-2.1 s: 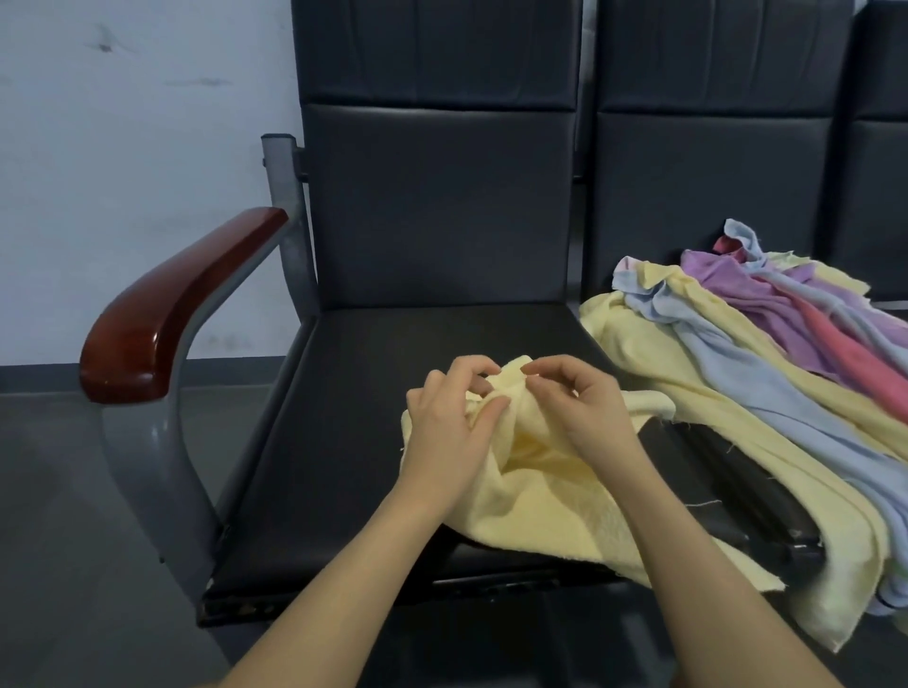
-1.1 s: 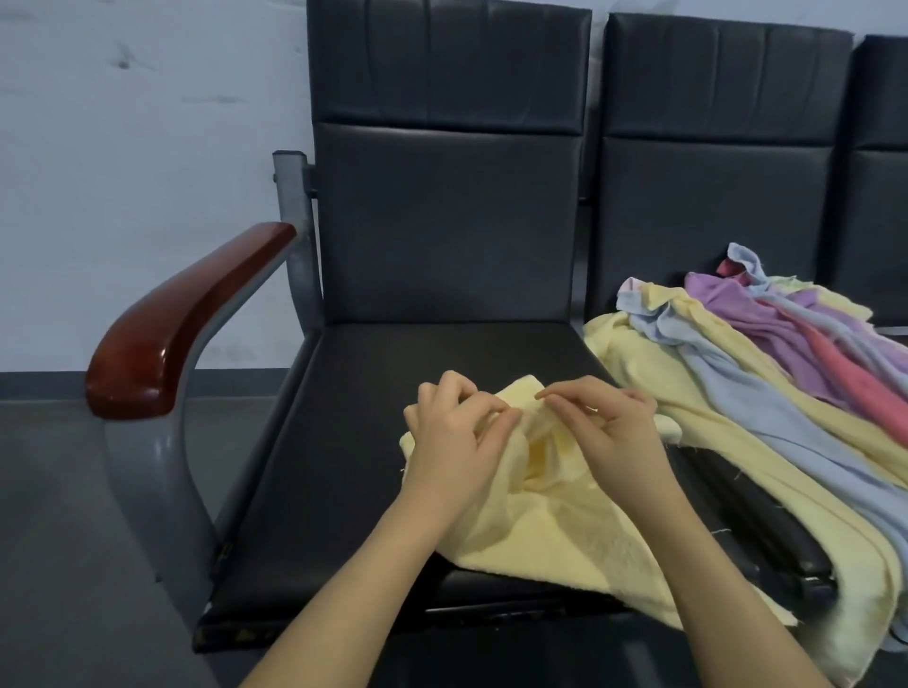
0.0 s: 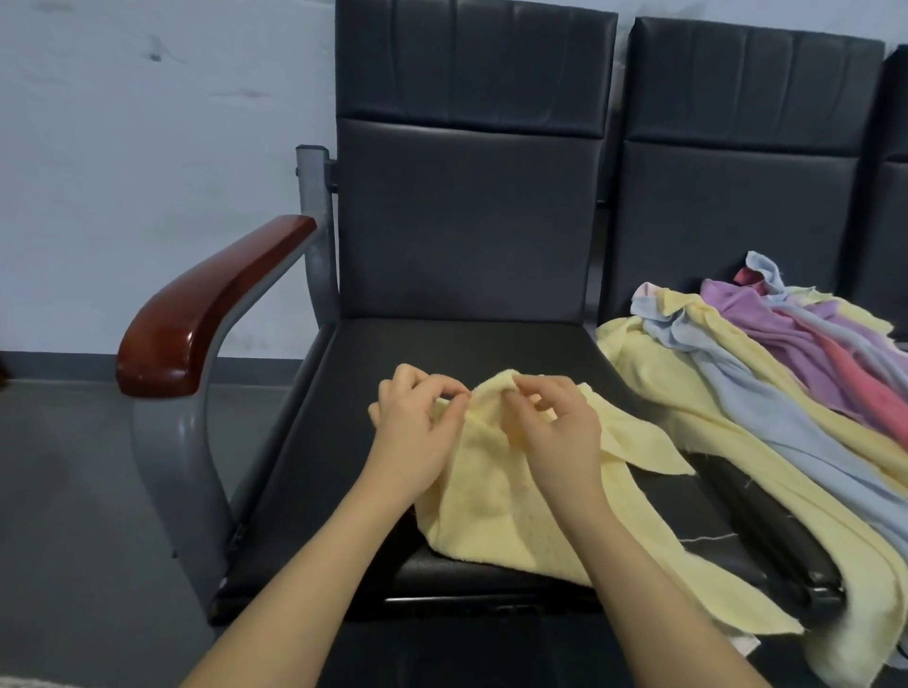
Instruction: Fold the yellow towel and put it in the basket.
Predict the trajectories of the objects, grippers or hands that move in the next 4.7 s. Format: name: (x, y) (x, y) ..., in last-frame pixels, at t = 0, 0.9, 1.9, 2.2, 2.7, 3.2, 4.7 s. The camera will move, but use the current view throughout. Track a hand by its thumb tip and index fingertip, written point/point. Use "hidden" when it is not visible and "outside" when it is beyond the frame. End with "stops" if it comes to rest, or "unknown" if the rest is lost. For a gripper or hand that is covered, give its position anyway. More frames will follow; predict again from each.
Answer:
pale yellow towel: (504, 489) (511, 507) (491, 347) (520, 378) (530, 369) (505, 425) (507, 454)
left hand: (460, 394)/(470, 395) (409, 442)/(398, 447) outside (273, 36)/outside (292, 150)/(314, 107) (324, 244)/(324, 259) (350, 397)/(348, 406)
right hand: (506, 388)/(502, 381) (533, 416)/(516, 409) (815, 6)/outside (851, 32)/outside (797, 153)/(777, 119) (696, 279)/(679, 290) (675, 404)/(665, 416)

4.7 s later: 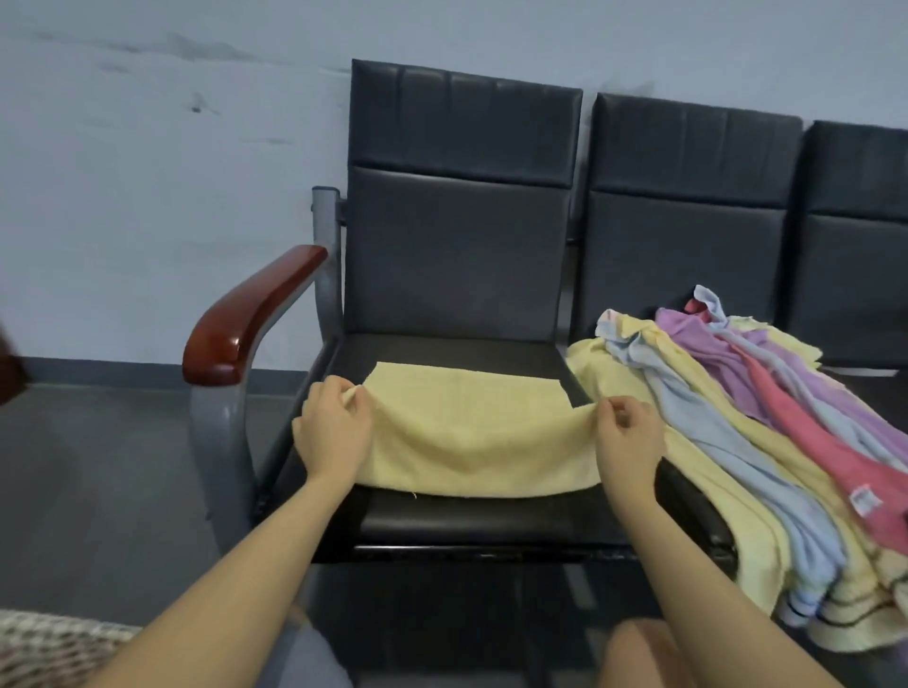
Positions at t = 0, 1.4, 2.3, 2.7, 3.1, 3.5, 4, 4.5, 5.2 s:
pale yellow towel: (475, 437) (460, 458) (453, 457) (456, 463) (461, 453) (467, 440) (454, 460) (464, 461) (431, 458)
left hand: (357, 391)/(355, 398) (387, 354)/(386, 357) (364, 366)/(369, 373) (383, 375)/(381, 378) (381, 364)/(391, 355) (367, 355)/(375, 347) (367, 423)/(370, 408) (381, 422)/(380, 421) (512, 431)/(521, 431)
right hand: (603, 402)/(597, 411) (555, 380)/(550, 375) (553, 387)/(545, 389) (548, 395)/(547, 395) (545, 396)/(541, 394) (544, 383)/(549, 382) (528, 438)/(527, 437) (553, 475)/(557, 479) (561, 472)/(546, 464)

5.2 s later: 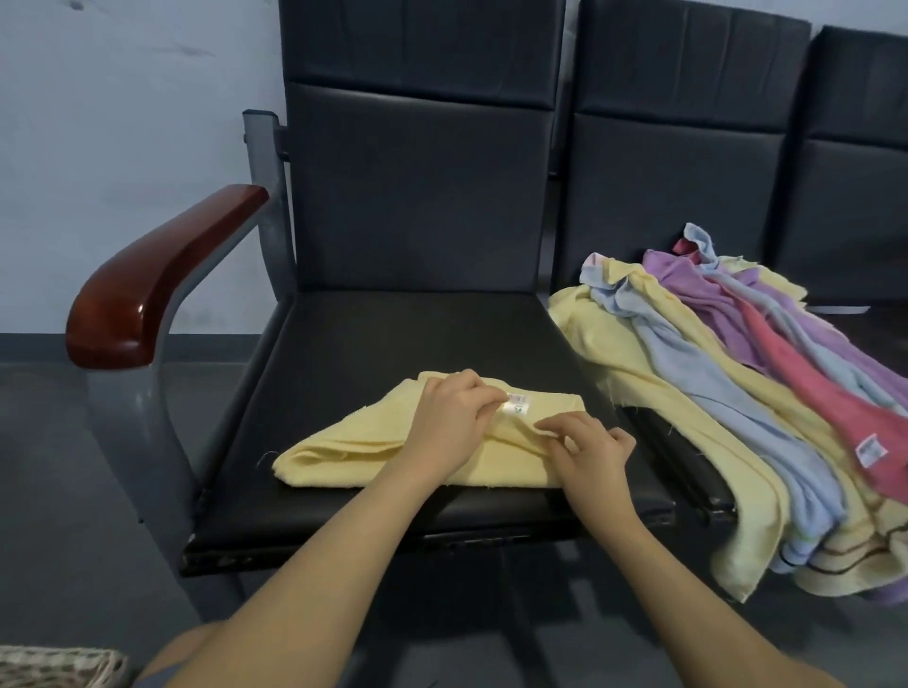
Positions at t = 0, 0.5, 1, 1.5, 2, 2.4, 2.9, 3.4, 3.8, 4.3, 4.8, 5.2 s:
pale yellow towel: (404, 433) (429, 432) (436, 429) (476, 446) (464, 428) (444, 368) (447, 312) (476, 321) (462, 355) (448, 271) (454, 257) (452, 392)
left hand: (496, 398)/(506, 397) (540, 422)/(538, 410) (540, 418)/(539, 422) (497, 402)/(509, 392) (362, 307)/(375, 290) (259, 76)/(268, 96) (172, 15)/(197, 44) (232, 51)/(236, 36) (274, 137)/(275, 134) (307, 107)/(312, 107) (291, 207)/(300, 203) (292, 334)/(290, 326)
right hand: (552, 439)/(535, 432) (537, 454)/(539, 456) (554, 445)/(562, 444) (543, 408)/(542, 398) (570, 283)/(561, 275) (682, 75)/(660, 43) (777, 68)/(747, 57) (804, 110)/(779, 95) (699, 197)/(684, 187) (628, 148)/(618, 142) (624, 231)/(620, 222) (608, 340)/(599, 333)

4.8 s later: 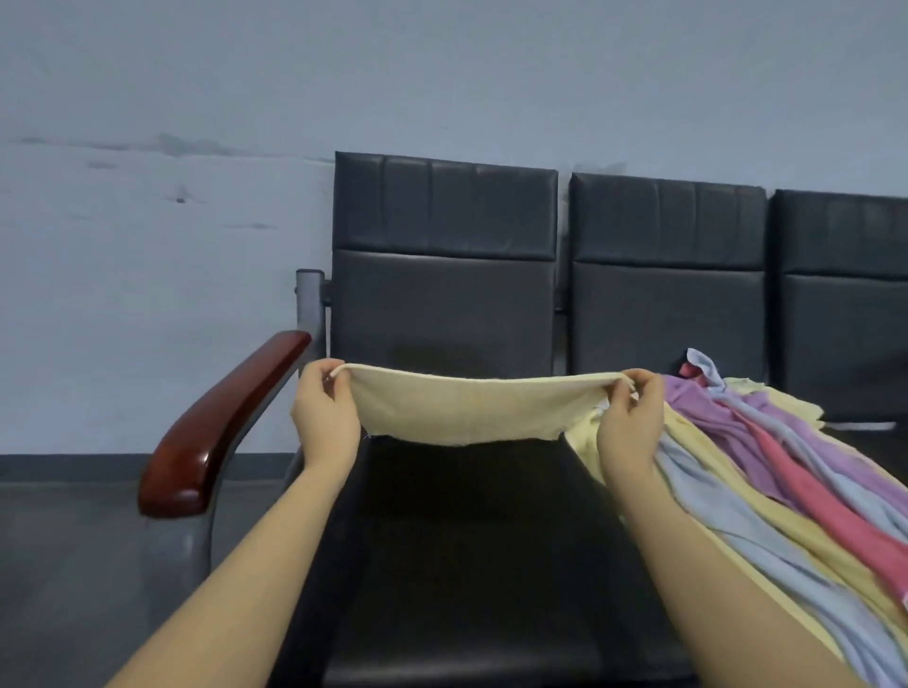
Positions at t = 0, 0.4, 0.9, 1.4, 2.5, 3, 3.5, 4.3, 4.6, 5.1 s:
pale yellow towel: (475, 409) (475, 539) (475, 521) (469, 512) (456, 583) (433, 584) (442, 592) (504, 588) (507, 584) (496, 584)
left hand: (339, 371)/(346, 367) (329, 481)/(328, 473) (358, 451)/(362, 447) (366, 454)/(368, 435) (405, 544)/(380, 509) (329, 559)/(333, 528) (384, 505)/(389, 480) (548, 513)/(544, 494) (481, 540)/(477, 529) (471, 541)/(471, 522)
right hand: (624, 383)/(620, 376) (623, 483)/(613, 476) (586, 459)/(581, 460) (560, 463)/(560, 459) (484, 552)/(482, 522) (415, 569)/(411, 534) (412, 554)/(415, 525) (575, 530)/(562, 529) (549, 533)/(556, 508) (515, 533)/(508, 515)

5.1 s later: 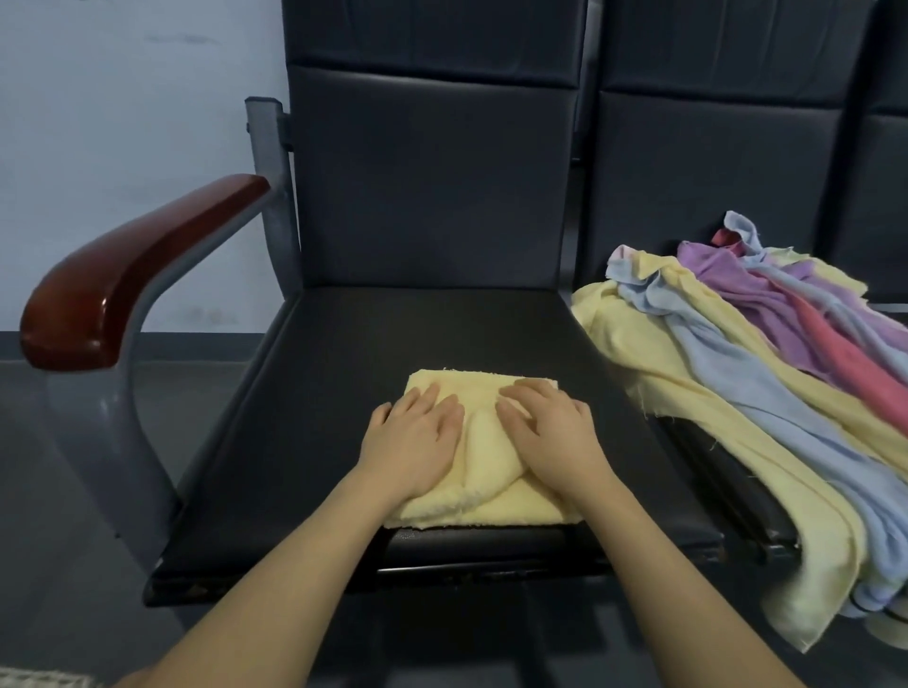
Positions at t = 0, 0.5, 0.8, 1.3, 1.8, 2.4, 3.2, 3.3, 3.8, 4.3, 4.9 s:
pale yellow towel: (482, 451) (473, 427) (468, 429) (481, 426) (482, 431) (482, 425) (489, 420) (489, 420) (483, 403) (490, 414) (464, 468)
left hand: (455, 407)/(457, 389) (452, 403)/(461, 413) (455, 467)/(459, 428) (480, 497)/(476, 482) (446, 504)/(445, 486) (447, 492)/(448, 455) (424, 419)/(422, 377) (420, 401)/(411, 361) (421, 348)/(402, 333) (460, 379)/(461, 359) (401, 425)/(419, 416)
right hand: (505, 399)/(499, 382) (489, 381)/(479, 365) (479, 408)/(469, 384) (524, 486)/(520, 480) (523, 491)/(518, 481) (534, 467)/(527, 467) (561, 454)/(560, 446) (558, 436)/(560, 429) (541, 376)/(558, 352) (525, 385)/(510, 376) (533, 421)/(509, 422)

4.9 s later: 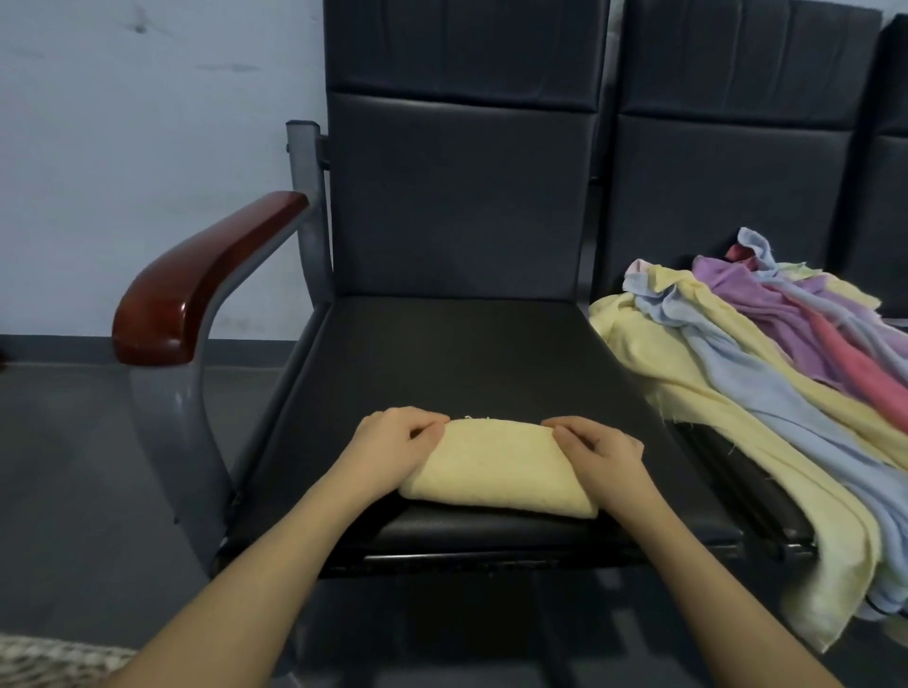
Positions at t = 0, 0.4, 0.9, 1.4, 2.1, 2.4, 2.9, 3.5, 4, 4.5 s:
pale yellow towel: (497, 464) (499, 466) (503, 468) (369, 401) outside outside outside outside outside outside
left hand: (439, 423)/(453, 416) (438, 426)/(414, 387) (450, 434)/(444, 389) (269, 344)/(267, 294) outside outside outside outside outside outside
right hand: (561, 421)/(539, 422) (556, 445)/(542, 421) (557, 456)/(553, 426) (435, 374)/(410, 358) outside outside outside outside outside outside

